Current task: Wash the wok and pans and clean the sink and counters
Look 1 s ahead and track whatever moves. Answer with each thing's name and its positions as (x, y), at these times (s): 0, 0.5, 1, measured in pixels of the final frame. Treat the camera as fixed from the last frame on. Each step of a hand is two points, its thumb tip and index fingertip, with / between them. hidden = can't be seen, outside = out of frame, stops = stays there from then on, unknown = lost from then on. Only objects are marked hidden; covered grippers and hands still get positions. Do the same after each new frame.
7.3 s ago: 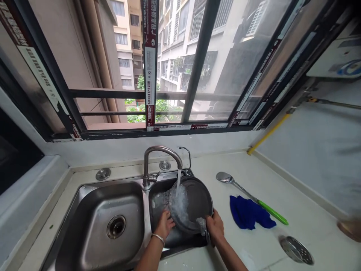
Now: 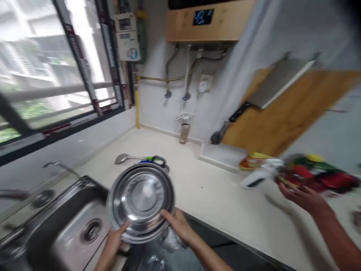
steel pan with black handles: (141, 200) (116, 187) (94, 175)
shallow steel plate: (142, 202) (115, 186) (94, 174)
grey dishcloth: (174, 239) (204, 212) (204, 234)
right hand: (165, 212)/(162, 212) (206, 198)/(205, 200) (205, 219)/(205, 220)

